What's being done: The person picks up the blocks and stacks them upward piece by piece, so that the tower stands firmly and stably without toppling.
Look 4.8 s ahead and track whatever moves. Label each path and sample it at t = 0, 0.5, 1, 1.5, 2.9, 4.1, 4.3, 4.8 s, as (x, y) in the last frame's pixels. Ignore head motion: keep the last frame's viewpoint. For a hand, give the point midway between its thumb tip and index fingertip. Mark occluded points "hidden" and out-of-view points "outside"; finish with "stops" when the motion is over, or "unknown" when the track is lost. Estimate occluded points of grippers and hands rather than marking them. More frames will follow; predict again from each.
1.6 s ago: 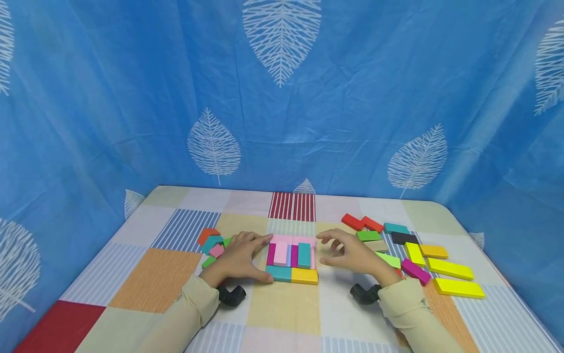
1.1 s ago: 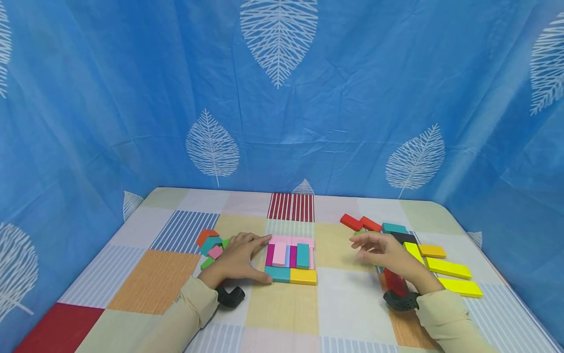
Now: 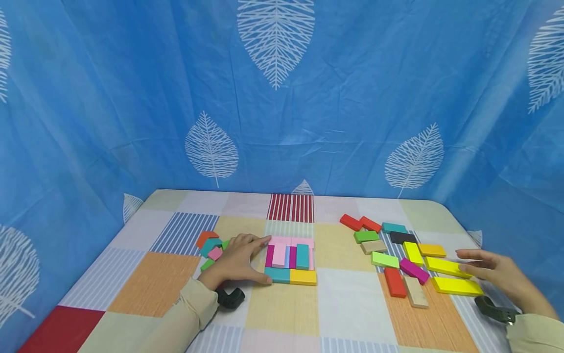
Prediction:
long yellow block: (448, 267) (447, 266) (448, 255) (429, 249) (344, 250) (293, 243) stops
right hand: (461, 262) (458, 271) (460, 258) (440, 253) (355, 254) (303, 246) stops

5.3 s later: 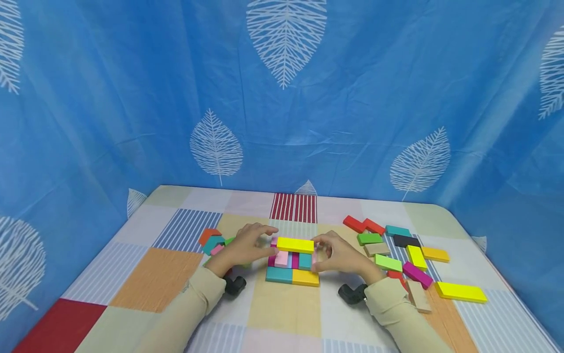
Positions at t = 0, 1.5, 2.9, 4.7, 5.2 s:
long yellow block: (461, 292) (461, 292) (461, 292) (462, 288) (440, 264)
left hand: (280, 243) (281, 256) (284, 247) (280, 255) unknown
right hand: (312, 257) (314, 261) (316, 258) (478, 297) (457, 271)

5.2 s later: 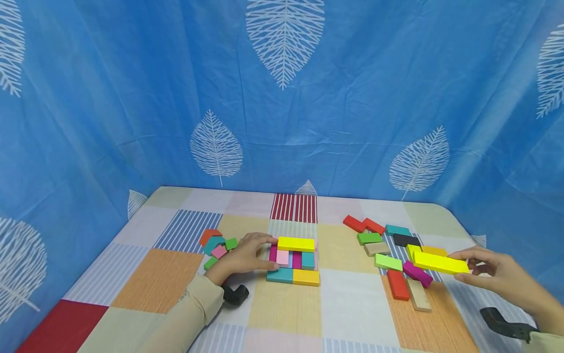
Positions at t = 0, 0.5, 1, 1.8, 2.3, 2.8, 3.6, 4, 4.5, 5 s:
long yellow block: (441, 263) (378, 260) (340, 261) (303, 257) (294, 256) stops
right hand: (457, 269) (393, 265) (352, 263) (315, 262) (306, 262) (312, 254) (312, 255) (313, 255) (344, 243) (384, 248)

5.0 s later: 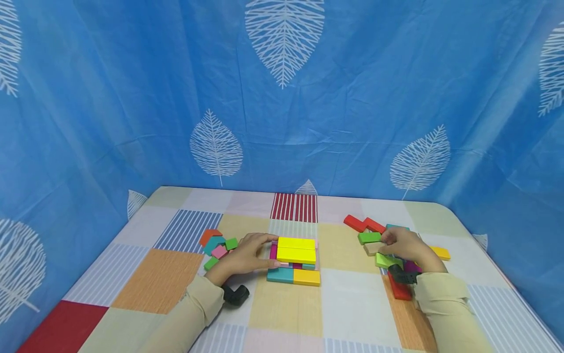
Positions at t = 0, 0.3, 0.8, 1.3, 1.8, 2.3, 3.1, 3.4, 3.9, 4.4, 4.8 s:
plain wooden block: (375, 248) (359, 250) (349, 252) (345, 250) (317, 241) (299, 245) (291, 245) stops
green block: (369, 237) (369, 237) (369, 237) (369, 237) (369, 237) (369, 237) (369, 237) (369, 237) (367, 238) (358, 242) (349, 247)
right hand: (385, 247) (372, 251) (357, 262) (350, 254) (321, 245) (302, 249) (295, 248) (316, 237) (369, 237) (360, 246) (353, 251)

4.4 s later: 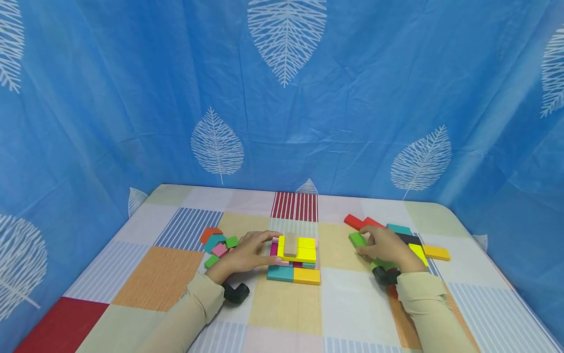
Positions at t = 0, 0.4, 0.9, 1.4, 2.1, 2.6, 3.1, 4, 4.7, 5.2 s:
green block: (359, 241) (349, 246) (323, 240) (309, 245) (304, 245) stops
red block: (355, 222) (355, 222) (355, 222) (355, 222) (355, 222) (355, 222) (355, 222) (335, 232) (303, 234) (299, 235)
right hand: (360, 245) (353, 251) (326, 243) (313, 248) (308, 247) (344, 222) (366, 225) (342, 235) (312, 234) (308, 237)

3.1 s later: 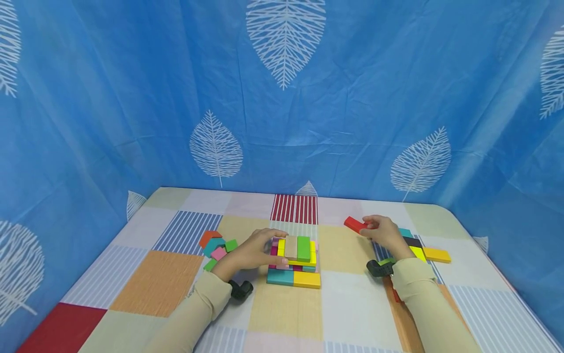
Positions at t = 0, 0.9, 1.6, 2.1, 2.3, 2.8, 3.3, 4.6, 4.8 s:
red block: (355, 225) (335, 235) (303, 237) (299, 238) stops
red block: (374, 228) (374, 228) (374, 228) (374, 228) (374, 228) (374, 228) (371, 226) (347, 220) (335, 224)
right hand: (365, 228) (342, 237) (312, 237) (308, 240) (307, 239) (327, 224) (373, 218) (354, 224) (344, 228)

